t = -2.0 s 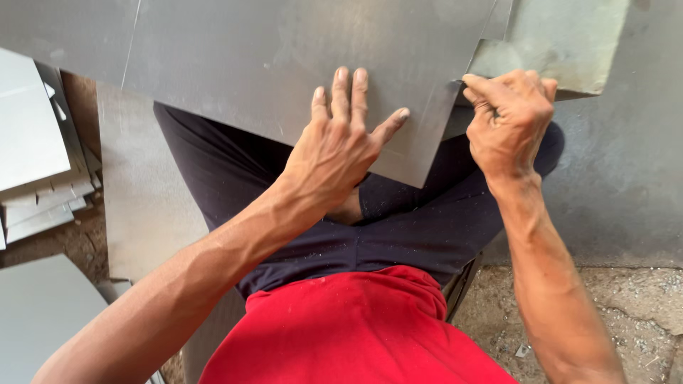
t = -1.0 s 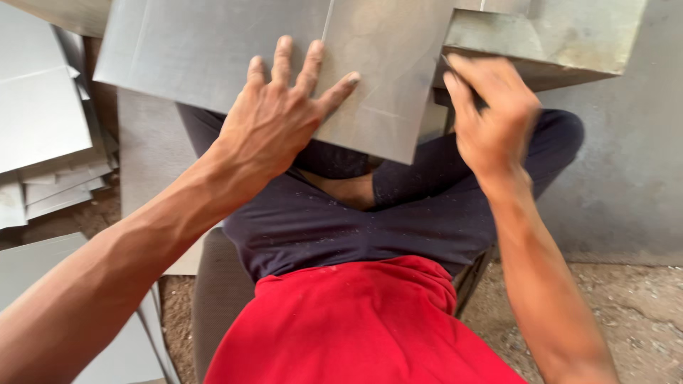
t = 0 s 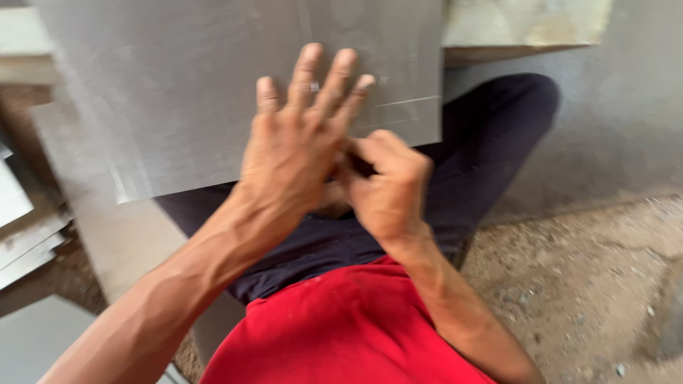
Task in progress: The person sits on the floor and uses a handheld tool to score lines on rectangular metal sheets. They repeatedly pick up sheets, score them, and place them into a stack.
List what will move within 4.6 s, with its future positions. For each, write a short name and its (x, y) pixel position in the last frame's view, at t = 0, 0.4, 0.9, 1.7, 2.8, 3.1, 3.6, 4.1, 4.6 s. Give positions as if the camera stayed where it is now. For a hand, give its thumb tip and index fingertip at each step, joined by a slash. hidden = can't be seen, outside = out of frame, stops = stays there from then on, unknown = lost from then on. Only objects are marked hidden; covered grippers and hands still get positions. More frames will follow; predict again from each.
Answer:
scored grey metal sheet: (240, 85) (238, 78) (230, 75) (220, 72) (156, 117) (183, 122) (195, 118) (185, 120) (184, 95)
small dark scoring tool: (352, 162) (492, 147) (376, 163) (348, 235) (353, 182) (416, 148) (383, 151) (423, 139) (471, 130)
left hand: (324, 156)/(370, 74) (311, 144)/(359, 82) (302, 150)/(346, 81) (268, 168)/(300, 109) (276, 155)/(306, 86) (279, 138)/(326, 66) (308, 148)/(344, 64) (302, 135)/(337, 61) (253, 141)/(302, 83)
right hand: (352, 150)/(357, 138) (497, 150)/(482, 139) (377, 154)/(386, 160) (354, 231)/(343, 231) (344, 178)/(344, 169) (419, 156)/(426, 147) (380, 121)/(388, 112) (417, 135)/(423, 122) (462, 118)/(469, 106)

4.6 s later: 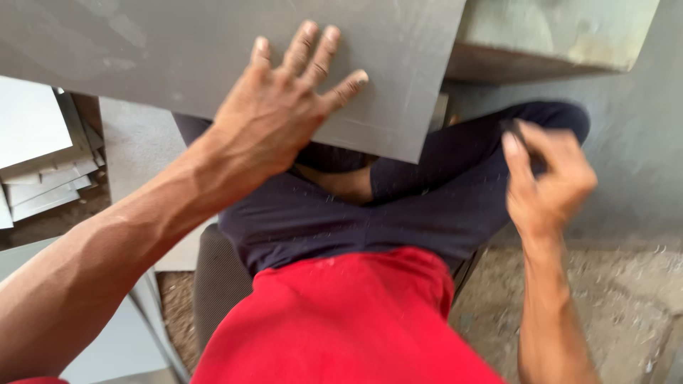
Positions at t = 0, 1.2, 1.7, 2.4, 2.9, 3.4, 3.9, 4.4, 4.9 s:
scored grey metal sheet: (240, 53) (222, 24) (231, 94) (284, 66) (270, 70) (272, 73) (177, 66) (177, 76) (198, 89)
small dark scoring tool: (514, 134) (472, 142) (389, 46) (462, 110) (519, 123) (391, 155) (391, 79) (373, 56) (419, 184)
left hand: (294, 113)/(356, 62) (265, 86)/(320, 15) (251, 163)/(308, 113) (320, 117)/(388, 55) (318, 124)/(382, 65) (314, 137)/(381, 60) (223, 116)/(278, 75) (237, 119)/(280, 76) (293, 173)/(327, 138)
right hand: (508, 122)/(517, 111) (473, 142)/(473, 126) (409, 48)/(400, 47) (466, 116)/(471, 108) (516, 111)/(515, 101) (379, 145)/(388, 132) (406, 106)/(404, 92) (394, 65)/(384, 62) (420, 189)/(420, 181)

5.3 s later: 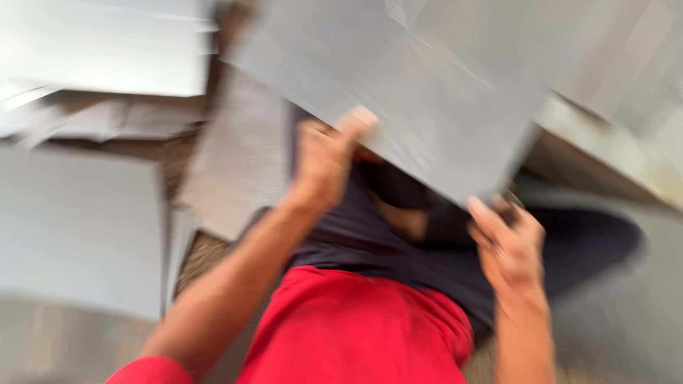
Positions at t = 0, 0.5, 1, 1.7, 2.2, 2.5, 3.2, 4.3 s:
scored grey metal sheet: (416, 75) (45, 35) (284, 52) stops
scored grey metal sheet: (619, 59) (619, 59) outside (408, 33) (399, 45) (429, 67) (442, 88) (423, 70)
small dark scoring tool: (510, 208) (307, 144) (488, 239) (613, 167) (539, 183) (602, 226) (641, 266) (590, 131)
left hand: (360, 122)/(359, 131) (160, 157)/(201, 150) outside (412, 145)/(506, 124) (427, 154)/(512, 118) (467, 161)/(557, 128) (452, 198)/(549, 140) (465, 155)/(527, 137)
right hand: (476, 211)/(497, 220) (296, 151)/(299, 139) (481, 234)/(476, 220) (603, 185)/(619, 172) (547, 186)/(554, 176) (594, 226)/(600, 222) (654, 263)/(648, 242) (611, 136)/(606, 132)

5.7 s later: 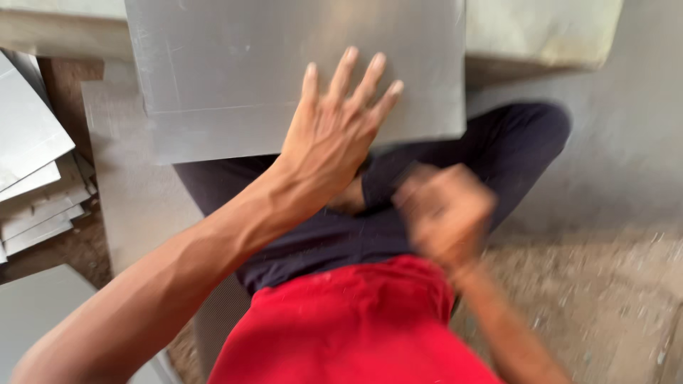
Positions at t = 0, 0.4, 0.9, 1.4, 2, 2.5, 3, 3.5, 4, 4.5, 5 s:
scored grey metal sheet: (299, 69) (299, 78) (277, 78) (278, 83) (242, 63) (243, 68) (182, 58) (221, 56) (221, 74) (228, 81) (209, 80)
small dark scoring tool: (409, 181) (413, 140) (479, 134) (468, 144) (424, 93) (384, 206) (479, 102) (401, 200) (453, 133) (490, 147) (437, 161)
left hand: (341, 139)/(387, 78) (330, 155)/(387, 82) (337, 131)/(388, 100) (343, 145)/(387, 99) (270, 129)/(341, 94) (263, 153)/(310, 120) (310, 135)/(365, 80) (326, 142)/(375, 83) (344, 136)/(402, 63) (353, 123)/(391, 78) (313, 139)/(362, 86)
right hand: (413, 188)/(423, 201) (408, 128)/(413, 129) (487, 154)/(486, 139) (458, 145)/(464, 130) (433, 113)/(437, 100) (397, 209)/(390, 199) (476, 114)/(487, 96) (406, 160)/(398, 159) (421, 127)/(424, 120) (497, 158)/(481, 146) (430, 141)/(437, 138)

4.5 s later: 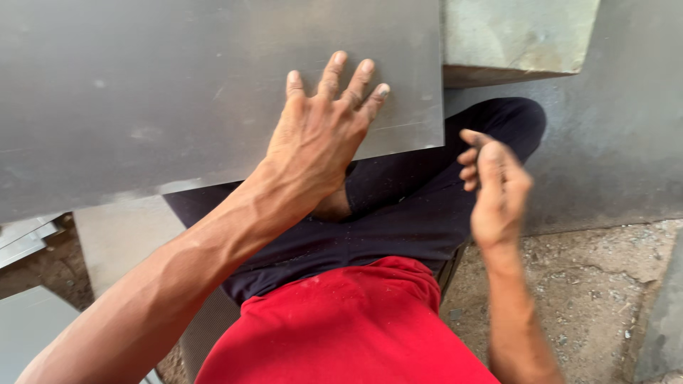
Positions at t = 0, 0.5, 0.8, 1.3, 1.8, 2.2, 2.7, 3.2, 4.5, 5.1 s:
scored grey metal sheet: (219, 91) (204, 89) (207, 73) (236, 66) (243, 68) (226, 84) (267, 83) (258, 78) (241, 78) (283, 36)
small dark scoring tool: (478, 151) (426, 166) (420, 68) (398, 196) (415, 97) (357, 186) (437, 116) (490, 141) (328, 247) (369, 158)
left hand: (344, 130)/(380, 86) (304, 146)/(352, 94) (277, 151)/(334, 111) (262, 155)/(329, 130) (246, 141)/(293, 93) (252, 157)/(296, 102) (301, 144)/(345, 87) (297, 145)/(338, 91) (225, 147)/(265, 112) (211, 273)/(187, 260)
right hand: (485, 162)/(469, 151) (418, 147)/(425, 144) (429, 91)/(425, 82) (405, 201)/(408, 200) (419, 113)/(421, 105) (351, 183)/(342, 188) (423, 115)/(429, 103) (489, 137)/(484, 127) (337, 235)/(324, 232) (326, 157)/(346, 125)

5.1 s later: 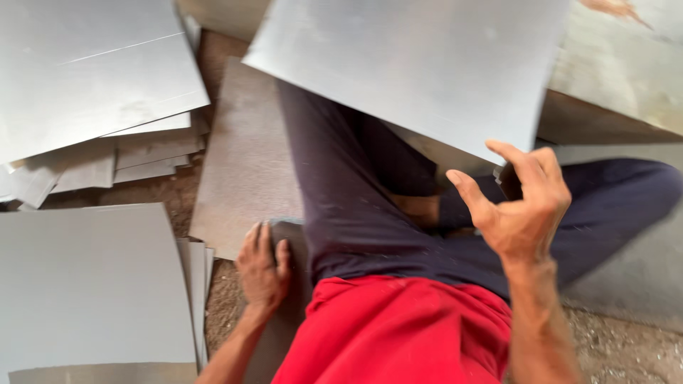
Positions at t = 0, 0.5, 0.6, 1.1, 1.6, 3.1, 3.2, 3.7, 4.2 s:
scored grey metal sheet: (411, 59) (411, 59) (411, 59) (411, 59) (411, 59) outside outside hidden hidden
small dark scoring tool: (508, 181) (374, 200) (390, 195) outside (577, 268) hidden hidden hidden hidden
pale grey metal sheet with shiny end: (91, 299) (91, 299) (91, 299) (91, 299) (91, 299) (91, 299) (91, 299) (91, 299) outside
left hand: (281, 242)/(263, 223) (287, 241)/(272, 223) (284, 244)/(267, 226) (337, 162)/(335, 157) (528, 222)/(512, 198) outside (377, 14)/outside (165, 315)/(183, 301) (149, 350)/(156, 342)
right hand: (458, 168)/(496, 142) (367, 199)/(366, 189) (385, 196)/(384, 186) outside (560, 258)/(588, 251) (514, 94)/(539, 67) (508, 85)/(527, 58) (107, 260)/(96, 219) (119, 287)/(106, 261)

